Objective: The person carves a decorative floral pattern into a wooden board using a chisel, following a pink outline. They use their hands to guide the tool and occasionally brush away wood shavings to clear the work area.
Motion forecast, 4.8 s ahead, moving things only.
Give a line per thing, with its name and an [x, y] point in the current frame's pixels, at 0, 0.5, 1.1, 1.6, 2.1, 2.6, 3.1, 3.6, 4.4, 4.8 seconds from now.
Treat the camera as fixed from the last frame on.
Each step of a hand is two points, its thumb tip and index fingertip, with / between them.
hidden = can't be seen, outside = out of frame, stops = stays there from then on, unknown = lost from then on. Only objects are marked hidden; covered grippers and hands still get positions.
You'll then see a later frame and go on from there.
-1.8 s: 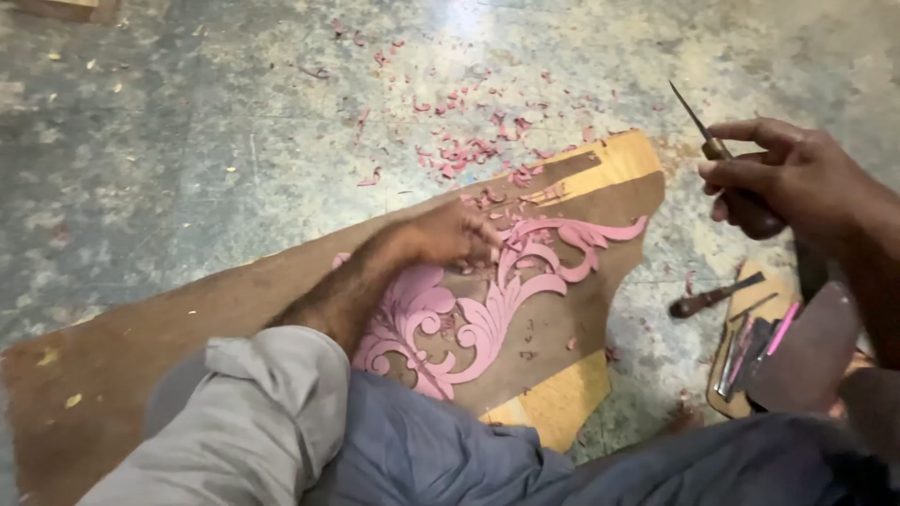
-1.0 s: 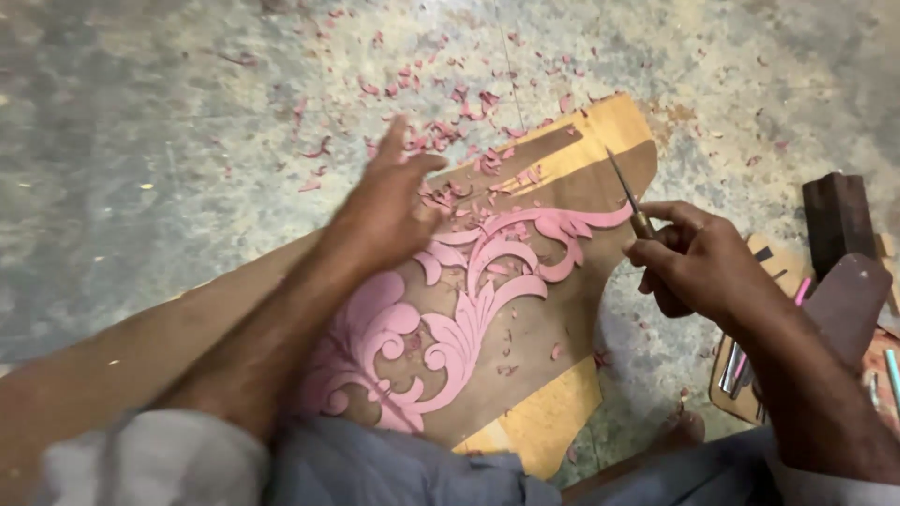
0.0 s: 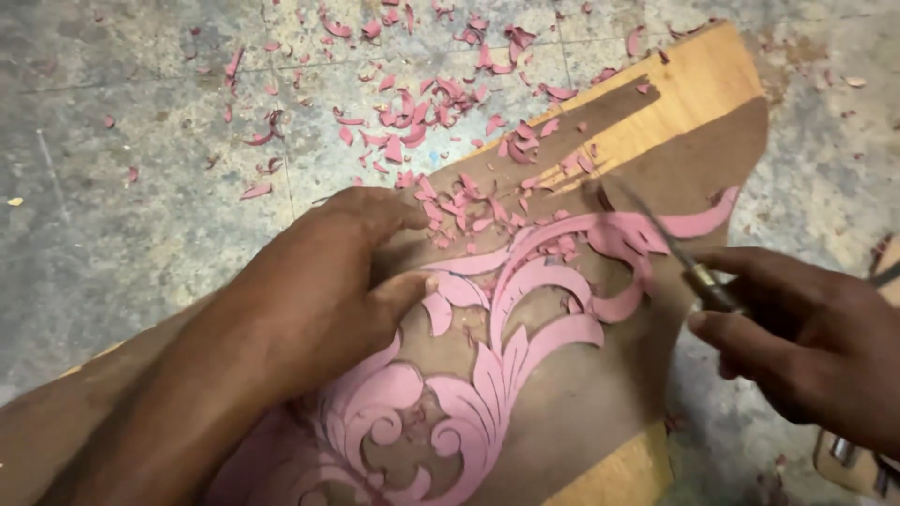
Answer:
flat chisel with brown wooden handle: [707, 287] [640, 327] [657, 283] [664, 269] [662, 274] [639, 268] [609, 261] [601, 268] [634, 341] [637, 279]
brown plywood board: [281, 379] [281, 379] [281, 379] [281, 379] [241, 400] [269, 387] [211, 379] stops
pink floral carving: [323, 422] [323, 422] [323, 422] [323, 422] [304, 447] [315, 434] [233, 404] [212, 374] [216, 375] [207, 375]
left hand: [423, 283]/[417, 222] [466, 291]/[480, 241] outside [528, 489]/[520, 440] [504, 490]/[492, 434] [510, 476]/[496, 436] [438, 436]/[420, 399] [408, 424]/[402, 394] [415, 451]/[391, 404] [588, 463]/[595, 393]
right hand: [703, 321]/[697, 273] [653, 371]/[620, 312] [661, 316]/[646, 269] [660, 301]/[656, 276] [663, 291]/[662, 281] [646, 289]/[640, 274] [606, 285]/[612, 270] [605, 295]/[605, 287] [631, 368]/[628, 372] [631, 306]/[635, 313]

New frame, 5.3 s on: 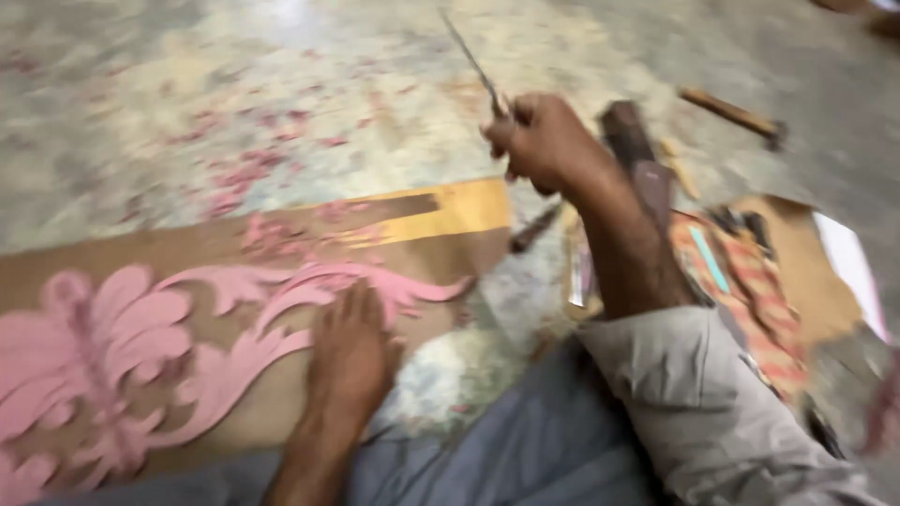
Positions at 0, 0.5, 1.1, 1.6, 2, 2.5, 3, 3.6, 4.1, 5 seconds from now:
flat chisel with brown wooden handle: [501, 112] [803, 274] [758, 464] hidden hidden hidden hidden hidden hidden hidden
small gouge with black handle and brass ferrule: hidden [798, 393] [785, 396] [679, 364] [578, 333] [426, 286] [424, 292] [419, 239] [363, 214] [344, 281]
left hand: [398, 343]/[372, 288] [386, 346]/[373, 314] [379, 359]/[385, 329] [411, 399]/[409, 359] [280, 361]/[256, 323] [296, 326]/[276, 300] [302, 322]/[283, 300] [342, 346]/[341, 313] [393, 392]/[378, 321] [332, 301]/[241, 256]
right hand: [486, 122]/[495, 137] [790, 277]/[810, 303] [770, 429]/[778, 427] [772, 422]/[778, 411] unknown

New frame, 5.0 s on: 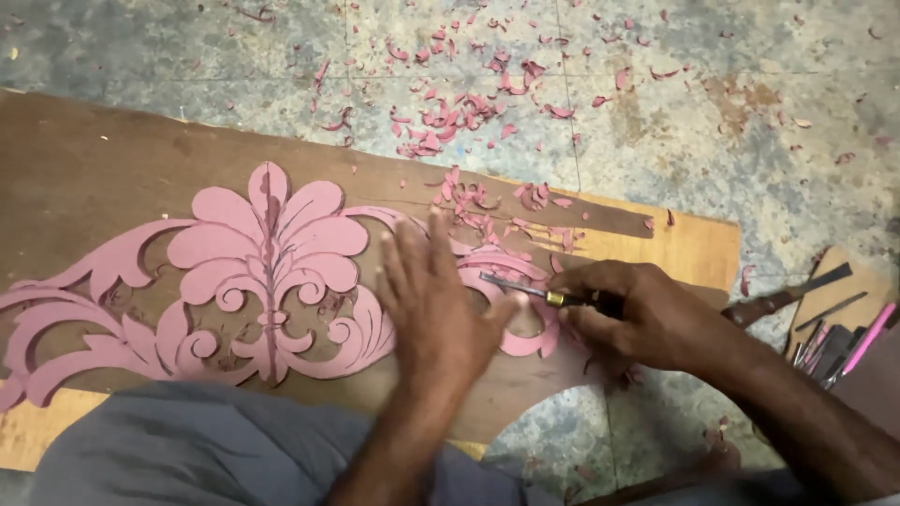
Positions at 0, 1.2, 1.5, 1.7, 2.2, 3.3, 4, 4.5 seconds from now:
small gouge with black handle and brass ferrule: [557, 298] [575, 306] [574, 308] [570, 308] [562, 304] [571, 312] [544, 297] [584, 309]
left hand: [517, 299]/[430, 209] [528, 288]/[415, 217] [528, 290]/[416, 215] [525, 291]/[420, 215] [520, 290]/[415, 223] [525, 291]/[419, 217] [508, 285]/[423, 215] [483, 275]/[400, 213]
right hand: [575, 320]/[554, 285] [582, 324]/[572, 302] [584, 326]/[573, 305] [581, 328]/[570, 312] [574, 321]/[558, 299] [582, 327]/[571, 309] [559, 315]/[546, 295] [591, 329]/[584, 309]

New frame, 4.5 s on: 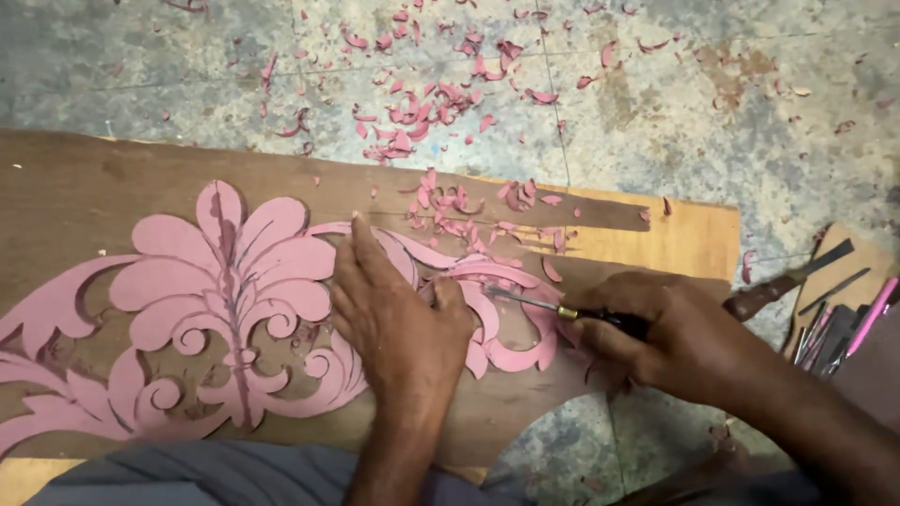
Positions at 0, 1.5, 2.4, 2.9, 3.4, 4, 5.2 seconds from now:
small gouge with black handle and brass ferrule: [570, 312] [553, 311] [568, 270] [560, 301] [554, 306] [537, 300] [543, 311]
left hand: [455, 282]/[352, 219] [502, 302]/[377, 217] [482, 294]/[374, 225] [496, 296]/[370, 226] [498, 301]/[374, 224] [484, 292]/[372, 221] [492, 299]/[370, 216]
right hand: [579, 335]/[569, 311] [562, 334]/[553, 311] [580, 295]/[567, 269] [573, 319]/[552, 291] [573, 323]/[549, 297] [557, 317]/[540, 295] [556, 331]/[539, 295]

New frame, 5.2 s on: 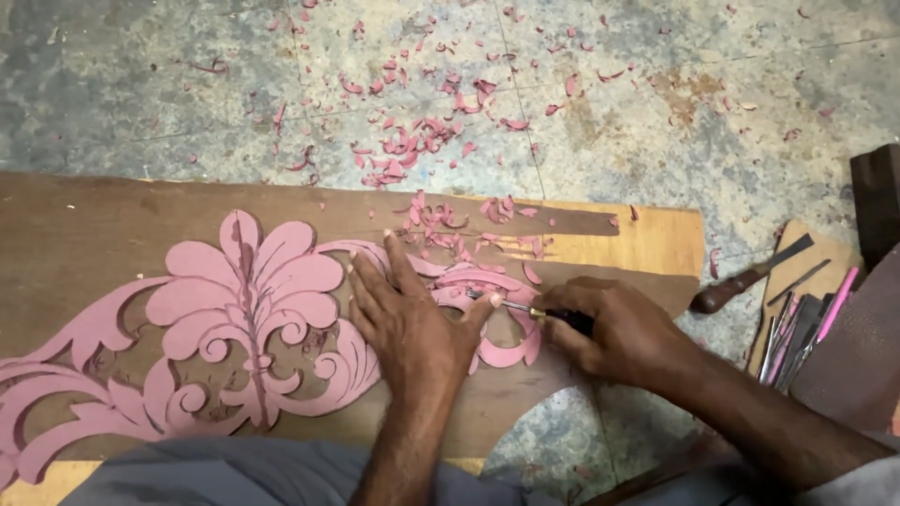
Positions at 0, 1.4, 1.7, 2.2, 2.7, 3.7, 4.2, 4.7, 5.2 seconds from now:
small gouge with black handle and brass ferrule: [539, 312] [537, 312] [537, 306] hidden hidden [538, 298] [531, 294] [491, 288] [520, 288]
left hand: [492, 303]/[380, 231] [493, 302]/[382, 226] [489, 301]/[395, 231] [428, 324]/[418, 291] [355, 317]/[332, 290] [488, 296]/[380, 232] [484, 294]/[359, 240] [456, 284]/[346, 246] [477, 290]/[356, 245]
right hand: [551, 329]/[535, 298] [548, 328]/[532, 297] [552, 319]/[537, 301] [500, 274]/[492, 247] [554, 265]/[557, 243] [550, 311]/[539, 298] [544, 310]/[531, 294] [509, 303]/[498, 288] [538, 302]/[522, 284]

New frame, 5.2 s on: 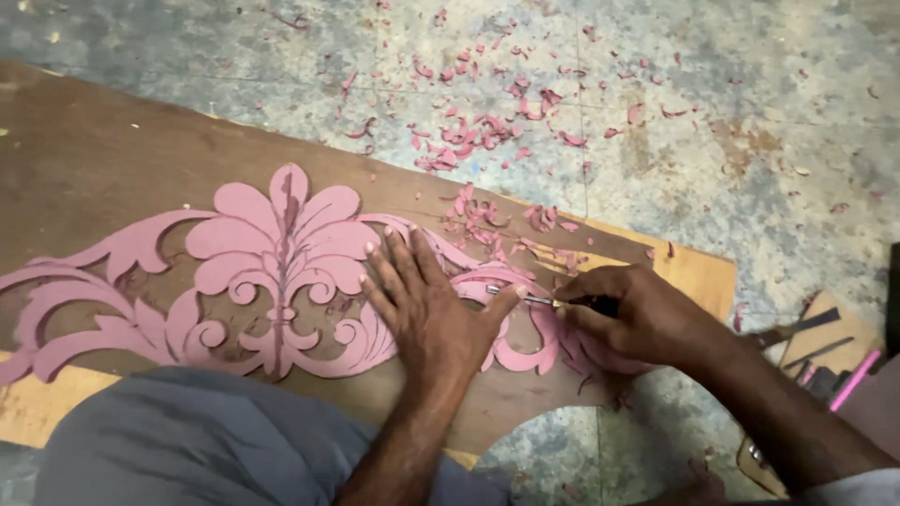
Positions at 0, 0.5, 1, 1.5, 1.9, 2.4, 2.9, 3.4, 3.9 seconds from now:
small gouge with black handle and brass ferrule: [560, 302] [541, 301] [568, 315] [565, 309] [564, 310] [566, 306] [584, 271] [570, 322] [555, 311]
left hand: [518, 295]/[408, 229] [508, 289]/[414, 231] [494, 278]/[414, 225] [514, 298]/[421, 223] [524, 298]/[421, 223] [523, 298]/[426, 225] [498, 291]/[418, 228] [520, 304]/[421, 227] [515, 296]/[421, 229]
right hand: [576, 319]/[562, 299] [555, 314]/[545, 298] [584, 330]/[566, 301] [570, 325]/[559, 307] [577, 326]/[558, 304] [577, 320]/[561, 300] [589, 291]/[576, 276] [579, 339]/[562, 309] [570, 326]/[548, 306]

